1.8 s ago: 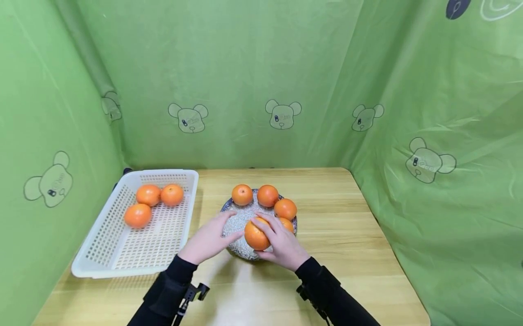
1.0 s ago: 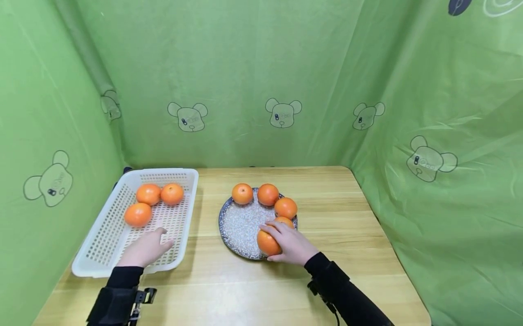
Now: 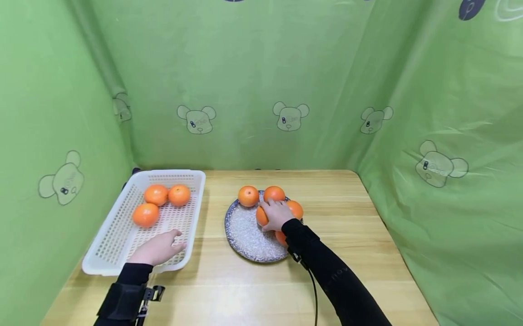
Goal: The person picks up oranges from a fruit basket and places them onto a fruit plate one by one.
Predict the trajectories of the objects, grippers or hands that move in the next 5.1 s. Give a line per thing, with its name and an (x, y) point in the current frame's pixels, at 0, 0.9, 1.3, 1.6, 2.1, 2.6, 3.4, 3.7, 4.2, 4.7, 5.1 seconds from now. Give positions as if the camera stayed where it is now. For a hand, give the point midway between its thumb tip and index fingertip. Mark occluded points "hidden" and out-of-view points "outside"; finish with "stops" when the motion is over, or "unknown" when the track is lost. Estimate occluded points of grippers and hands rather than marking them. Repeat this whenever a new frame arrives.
orange: (146, 215) (146, 215) (146, 215) (146, 215) (146, 215) (165, 211) (196, 205) (245, 227) (256, 239) (277, 237) (296, 236)
left hand: (186, 239) (187, 238) (188, 236) (187, 235) (162, 205) unknown
right hand: (263, 216) (274, 214) (303, 222) (309, 235) (306, 241) (307, 238) (278, 227) (254, 229) (250, 237) (271, 235) (288, 233)

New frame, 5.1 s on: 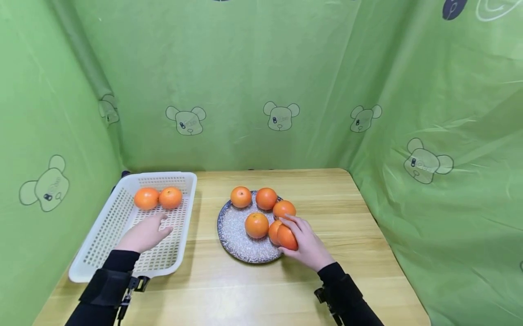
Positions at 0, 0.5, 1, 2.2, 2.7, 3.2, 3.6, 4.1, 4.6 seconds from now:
orange: (288, 236) (280, 244) (258, 251) (260, 238) stops
orange: (170, 197) (170, 197) (170, 197) (170, 197) (170, 197) (170, 197) (170, 197) (174, 197) (174, 211)
left hand: (174, 223) (170, 241) (171, 241) (170, 241) (173, 240) (169, 235) (164, 208) (175, 197) (175, 202)
right hand: (281, 234) (272, 244) (251, 252) (258, 234) (292, 225) (304, 236) stops

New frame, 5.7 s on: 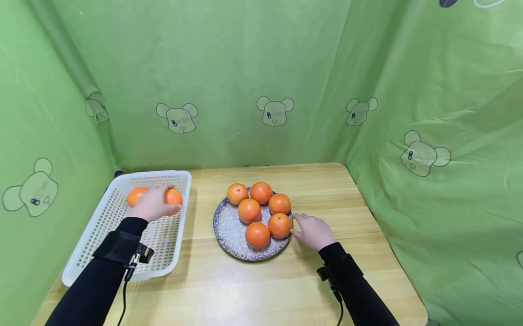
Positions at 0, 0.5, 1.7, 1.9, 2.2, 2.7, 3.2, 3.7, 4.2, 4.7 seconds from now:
orange: (257, 235) (257, 235) (257, 235) (257, 235) (257, 235) (257, 235) (250, 233) (238, 240) stops
orange: (170, 201) (230, 219) (258, 232) (267, 230) (270, 231) (278, 234) (272, 240) stops
left hand: (182, 196) (239, 213) (215, 217) (185, 216) (157, 224) (161, 233) (165, 231) stops
right hand: (293, 223) (255, 220) (254, 231) (260, 229) (262, 229) (272, 236) (267, 240) (261, 240) (265, 236) (284, 225)

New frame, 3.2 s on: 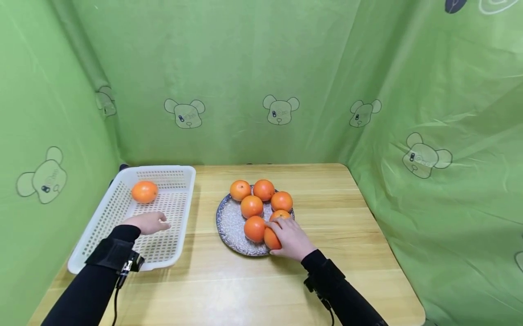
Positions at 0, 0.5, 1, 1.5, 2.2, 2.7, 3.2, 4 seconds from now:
orange: (255, 228) (244, 234) stops
orange: (145, 191) (145, 191) (145, 191) (145, 191) (145, 191) (145, 191) (146, 191) (151, 215)
left hand: (170, 224) (169, 224) (170, 223) (170, 222) (170, 222) (161, 201) (155, 192) (162, 211)
right hand: (270, 236) (264, 236) (267, 232) (287, 222) (305, 222) (306, 222) (308, 225) (301, 225)

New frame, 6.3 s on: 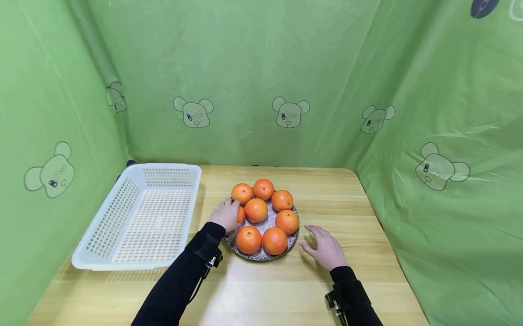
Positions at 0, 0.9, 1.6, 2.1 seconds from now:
left hand: (243, 213) (226, 218) (223, 232) (195, 224)

